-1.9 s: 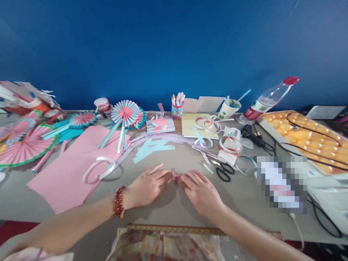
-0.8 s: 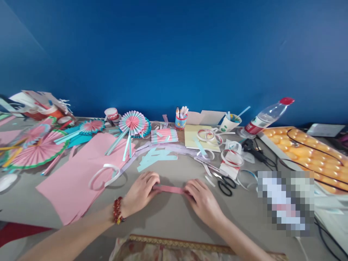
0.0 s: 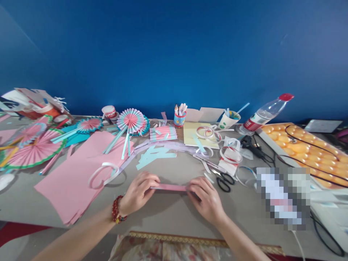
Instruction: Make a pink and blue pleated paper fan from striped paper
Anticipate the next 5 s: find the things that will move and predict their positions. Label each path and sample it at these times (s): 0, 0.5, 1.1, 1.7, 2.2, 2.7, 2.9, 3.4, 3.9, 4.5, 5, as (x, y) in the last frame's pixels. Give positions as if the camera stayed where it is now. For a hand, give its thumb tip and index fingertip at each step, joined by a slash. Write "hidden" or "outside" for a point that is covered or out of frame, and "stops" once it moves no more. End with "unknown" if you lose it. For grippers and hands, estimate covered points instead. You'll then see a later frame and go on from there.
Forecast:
folded pink pleated paper with blue ends: (171, 187) (174, 187) (172, 183) (171, 183) (173, 172) (172, 170) (173, 170) (178, 164) stops
left hand: (153, 186)/(158, 188) (150, 187)/(155, 188) (151, 181)/(155, 181) (156, 180)/(158, 182) (166, 173)/(167, 176) (174, 169)/(169, 178) (174, 171)/(169, 178) (171, 168)/(166, 175) (164, 138)/(166, 136) (165, 140)/(167, 134) (164, 134)/(167, 137)
right hand: (191, 190)/(187, 192) (198, 190)/(195, 193) (196, 187)/(192, 186) (190, 187)/(188, 183) (181, 171)/(183, 171) (175, 166)/(178, 172) (178, 166)/(180, 172) (188, 159)/(187, 162) (188, 159)/(186, 163) stops

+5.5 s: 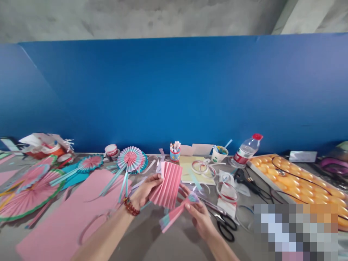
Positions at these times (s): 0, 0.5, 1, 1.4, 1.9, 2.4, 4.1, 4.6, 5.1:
folded pink pleated paper with blue ends: (177, 212) (181, 216) (179, 219) (177, 219) (178, 219) (185, 209) (184, 202) (178, 198) (181, 197)
pink and blue striped pleated sheet: (170, 179) (179, 191) (177, 195) (176, 198) (174, 199) (171, 197) (170, 198) (171, 195) (174, 197)
right hand: (185, 204)/(182, 198) (192, 202)/(191, 203) (187, 208)/(185, 205) (183, 212)/(181, 211) (186, 210)/(182, 206) (192, 201)/(190, 200) (187, 212)/(180, 212) (186, 214)/(178, 206) (187, 201)/(186, 201)

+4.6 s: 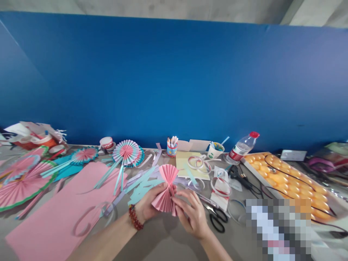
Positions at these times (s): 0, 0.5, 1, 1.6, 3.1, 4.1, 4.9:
folded pink pleated paper with blue ends: (174, 191) (176, 191) (177, 193) (176, 197) (178, 199) (179, 199) (176, 202)
pink and blue striped pleated sheet: (167, 188) (170, 191) (172, 193) (172, 195) (175, 198) (173, 196) (174, 200)
right hand: (181, 207)/(173, 200) (182, 195)/(181, 195) (181, 198)/(179, 198) (177, 205)/(174, 202) (177, 200)/(179, 198) (177, 200)/(180, 206) (177, 200)/(179, 207)

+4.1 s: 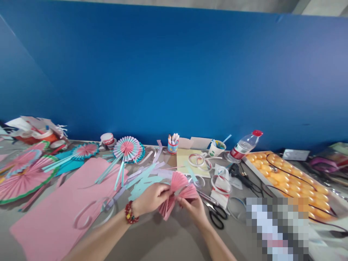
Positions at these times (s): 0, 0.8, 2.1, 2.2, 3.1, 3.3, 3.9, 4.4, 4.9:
folded pink pleated paper with blue ends: (179, 196) (176, 198) (179, 196) (180, 196) (178, 197) (178, 198) (173, 205) (167, 198) (166, 195)
pink and blue striped pleated sheet: (173, 193) (174, 197) (179, 194) (179, 194) (177, 196) (177, 197) (172, 204) (166, 197) (164, 194)
left hand: (171, 192)/(168, 201) (177, 202)/(170, 206) (168, 199)/(175, 200) (172, 199)/(176, 201) (174, 197)/(173, 204) (174, 198)/(172, 205) (171, 204)/(177, 203) (166, 197)/(174, 196) (165, 195)/(171, 194)
right hand: (177, 197)/(180, 202) (177, 196)/(179, 203) (183, 199)/(184, 192) (184, 198)/(185, 193) (183, 200)/(185, 195) (183, 202)/(185, 198) (175, 207)/(175, 202) (169, 201)/(168, 195) (168, 198)/(167, 194)

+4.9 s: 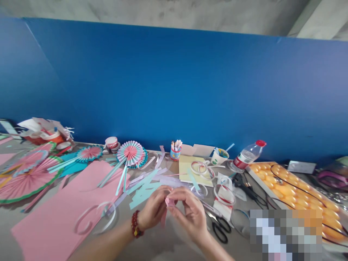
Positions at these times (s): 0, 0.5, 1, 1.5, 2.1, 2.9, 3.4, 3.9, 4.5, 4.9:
folded pink pleated paper with blue ends: (169, 203) (169, 202) (169, 201) (173, 197) (178, 194) (181, 183) (181, 182) (181, 182) (180, 184) (174, 190)
pink and blue striped pleated sheet: (167, 202) (168, 201) (168, 200) (172, 196) (178, 192) (180, 183) (181, 181) (181, 182) (179, 184) (174, 189)
left hand: (168, 202)/(174, 201) (168, 203)/(175, 200) (167, 201)/(174, 200) (172, 201)/(174, 205) (171, 200)/(174, 200) (167, 195)/(170, 190) (165, 192)/(169, 188) (164, 192)/(168, 191) (166, 190)/(167, 193) (170, 193)/(174, 192)
right hand: (171, 206)/(170, 201) (171, 204)/(170, 199) (172, 202)/(170, 200) (181, 195)/(180, 196) (200, 186)/(198, 188) unknown

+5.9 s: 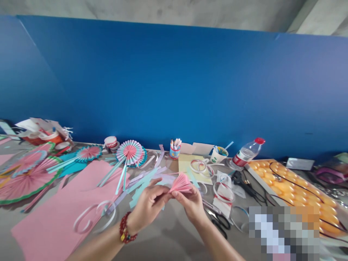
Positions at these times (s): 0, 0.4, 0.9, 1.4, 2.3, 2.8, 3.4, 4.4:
pink and blue striped pleated sheet: (171, 190) (171, 188) (171, 190) (169, 190) (166, 196) (167, 195) (169, 196) (170, 193)

